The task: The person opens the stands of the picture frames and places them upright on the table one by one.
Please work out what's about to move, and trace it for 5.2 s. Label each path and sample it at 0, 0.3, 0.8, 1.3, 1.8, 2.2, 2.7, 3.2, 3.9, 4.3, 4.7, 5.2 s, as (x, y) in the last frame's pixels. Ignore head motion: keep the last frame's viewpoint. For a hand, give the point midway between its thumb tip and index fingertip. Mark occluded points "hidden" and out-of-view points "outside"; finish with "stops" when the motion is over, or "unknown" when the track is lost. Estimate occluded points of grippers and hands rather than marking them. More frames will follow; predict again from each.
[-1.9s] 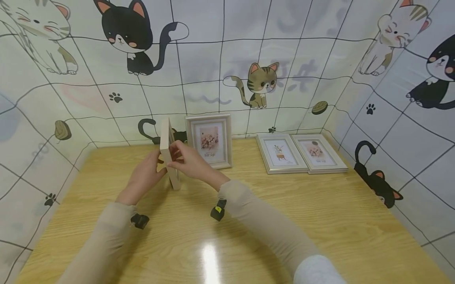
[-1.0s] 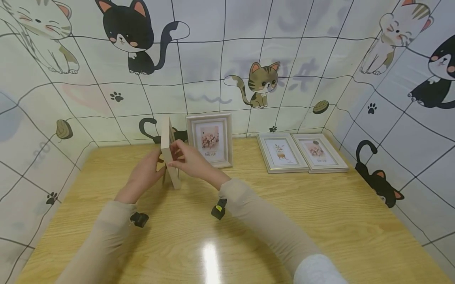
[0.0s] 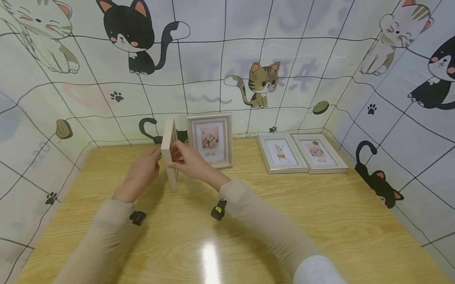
light wooden picture frame with potted plant print: (170, 153) (169, 153) (169, 153) (169, 152) (167, 152) (163, 152) (156, 155) (152, 158) (147, 150) (149, 146) (152, 147) (151, 149)
left hand: (161, 157) (160, 158) (164, 167) (171, 171) (172, 168) (159, 170) (142, 169) (134, 167) (130, 152) (131, 146) stops
right hand: (171, 159) (169, 158) (169, 159) (170, 158) (168, 159) (173, 158) (179, 154) (178, 154) (176, 147) (176, 143) (179, 149) (181, 150)

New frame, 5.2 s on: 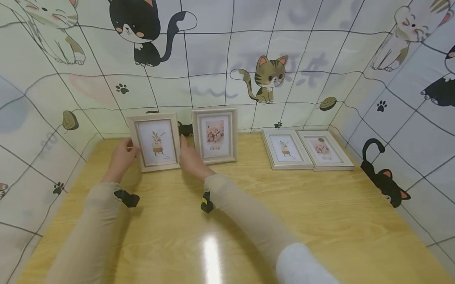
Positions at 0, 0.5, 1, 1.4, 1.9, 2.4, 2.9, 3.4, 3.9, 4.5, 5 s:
left hand: (139, 141) (128, 126) (160, 117) (203, 123) (243, 137) (261, 150) (268, 157) (274, 164) (277, 170) (272, 169) (271, 170)
right hand: (185, 145) (187, 139) (212, 130) (243, 125) (272, 129) (286, 137) (296, 144) (304, 150) (304, 151) (306, 160) (304, 158)

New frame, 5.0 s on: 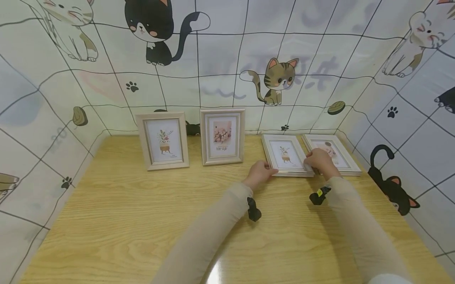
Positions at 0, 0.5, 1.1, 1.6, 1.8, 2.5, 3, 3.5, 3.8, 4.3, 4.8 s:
white picture frame with potted plant print: (287, 155) (285, 154) (287, 148) (289, 146) (288, 145) stops
left hand: (278, 172) (275, 170) (272, 169) (271, 168) (270, 167) stops
right hand: (311, 162) (309, 161) (309, 157) (307, 153) (307, 152) (305, 151) (305, 144) (299, 135) (290, 134) (282, 137) (278, 142)

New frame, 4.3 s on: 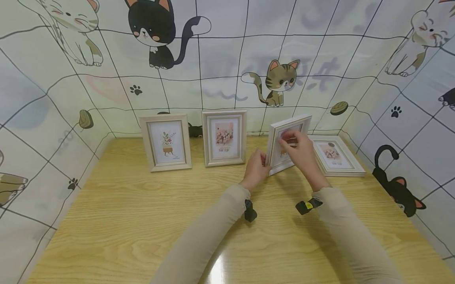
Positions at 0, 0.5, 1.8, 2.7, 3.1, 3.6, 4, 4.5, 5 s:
left hand: (272, 163) (273, 164) (285, 163) (276, 161) (275, 161) (274, 160) (272, 160) (270, 161) (275, 168)
right hand: (284, 138) (279, 143) (291, 147) (293, 154) (292, 155) (292, 155) (287, 154) stops

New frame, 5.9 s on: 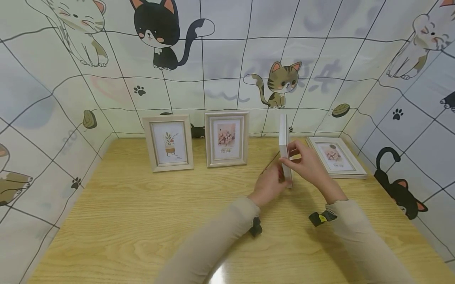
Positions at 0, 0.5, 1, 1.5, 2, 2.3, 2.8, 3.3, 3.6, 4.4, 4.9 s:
white picture frame with potted plant print: (285, 150) (286, 150) (286, 150) (285, 150) (286, 150) (287, 146) (289, 138) (283, 134) (282, 136) (277, 136) (275, 136)
left hand: (291, 176) (288, 175) (288, 175) (288, 174) (286, 170) (281, 166) (276, 156) (270, 156) (269, 158) (265, 158) (263, 158)
right hand: (286, 155) (297, 142) (297, 141) (292, 143) (295, 143) (301, 142) (308, 139) (304, 140) (302, 141) (298, 143) (296, 143)

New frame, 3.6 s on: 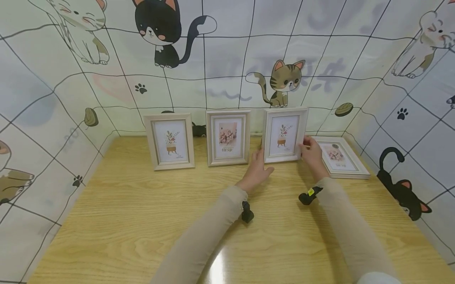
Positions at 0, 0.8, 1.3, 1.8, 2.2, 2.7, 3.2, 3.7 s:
left hand: (271, 157) (266, 157) (264, 157) (264, 157) (267, 155) (276, 156) (288, 161) (288, 165)
right hand: (304, 141) (300, 142) (298, 142) (298, 142) (299, 141) (320, 141) (352, 152) (365, 166)

